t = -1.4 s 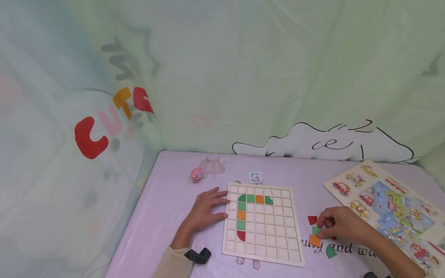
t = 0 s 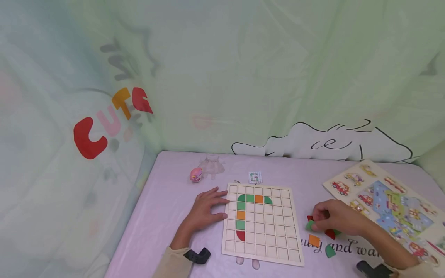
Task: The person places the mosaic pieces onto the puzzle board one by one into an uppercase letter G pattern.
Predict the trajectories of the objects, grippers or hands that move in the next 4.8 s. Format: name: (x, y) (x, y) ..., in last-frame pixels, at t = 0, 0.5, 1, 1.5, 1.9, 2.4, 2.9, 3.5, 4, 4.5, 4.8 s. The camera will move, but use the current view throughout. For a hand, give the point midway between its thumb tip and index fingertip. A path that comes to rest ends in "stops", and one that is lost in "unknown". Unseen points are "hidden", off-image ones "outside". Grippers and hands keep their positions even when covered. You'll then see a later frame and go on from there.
green square tile: (310, 226) (286, 221) (266, 227) (253, 235) stops
right hand: (323, 225) (297, 219) (276, 224) (263, 231) (261, 233) (260, 235) (261, 235) (262, 234) (272, 231) (305, 226) (317, 231)

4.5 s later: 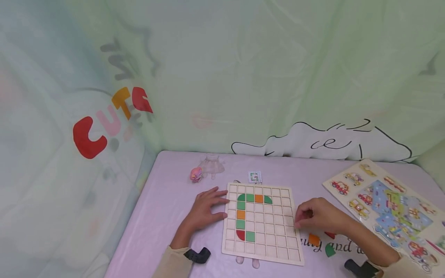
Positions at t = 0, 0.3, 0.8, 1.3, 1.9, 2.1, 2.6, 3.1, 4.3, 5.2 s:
orange square tile: (314, 240) (314, 240) (313, 240) (313, 240) (314, 240) (312, 237) (297, 228) (281, 229) (261, 237) (260, 238)
right hand: (305, 225) (317, 230) (321, 236) (322, 237) (324, 235) (323, 233) (306, 225) (291, 227) (272, 234) (272, 235)

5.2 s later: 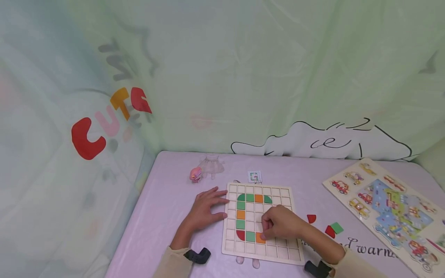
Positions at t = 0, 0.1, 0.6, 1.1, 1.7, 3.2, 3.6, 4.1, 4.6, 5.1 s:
green quarter-circle tile: (330, 250) (330, 250) (330, 250) (330, 250) (330, 250) (326, 245) (324, 243) (321, 240) (313, 230) (294, 226)
right hand: (272, 234) (272, 234) (272, 234) (273, 234) (293, 226) (334, 239) (335, 240) (334, 239) (324, 231) (303, 226)

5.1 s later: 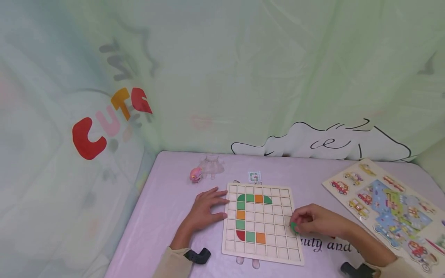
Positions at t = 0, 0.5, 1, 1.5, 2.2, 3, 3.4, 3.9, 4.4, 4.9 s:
green quarter-circle tile: (294, 226) (282, 228) (277, 232) (271, 236) stops
right hand: (303, 226) (289, 229) (286, 231) (282, 234) (279, 238) (279, 236) (280, 234) (304, 219) (333, 220) (344, 226)

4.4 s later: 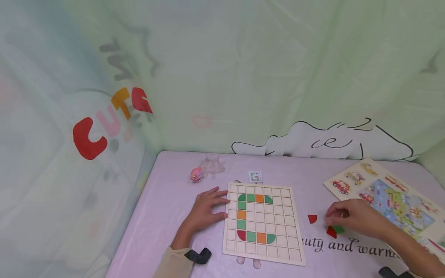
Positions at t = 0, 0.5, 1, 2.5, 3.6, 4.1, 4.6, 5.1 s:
green square tile: (338, 229) (337, 227) (335, 228) (307, 218) (273, 227) stops
right hand: (334, 220) (345, 225) (345, 226) (317, 218) (283, 224) stops

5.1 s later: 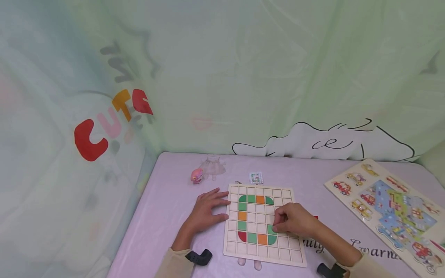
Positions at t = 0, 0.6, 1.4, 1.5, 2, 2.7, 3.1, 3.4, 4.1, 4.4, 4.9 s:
red quarter-circle tile: (316, 218) (316, 218) (316, 218) (316, 218) (313, 220) (314, 220) (312, 220) (308, 216) (297, 217) (287, 213) (277, 215)
right hand: (283, 228) (289, 224) (319, 214) (321, 215) (321, 219) (323, 221) (323, 220) (318, 216) (301, 211) (294, 210) (286, 212)

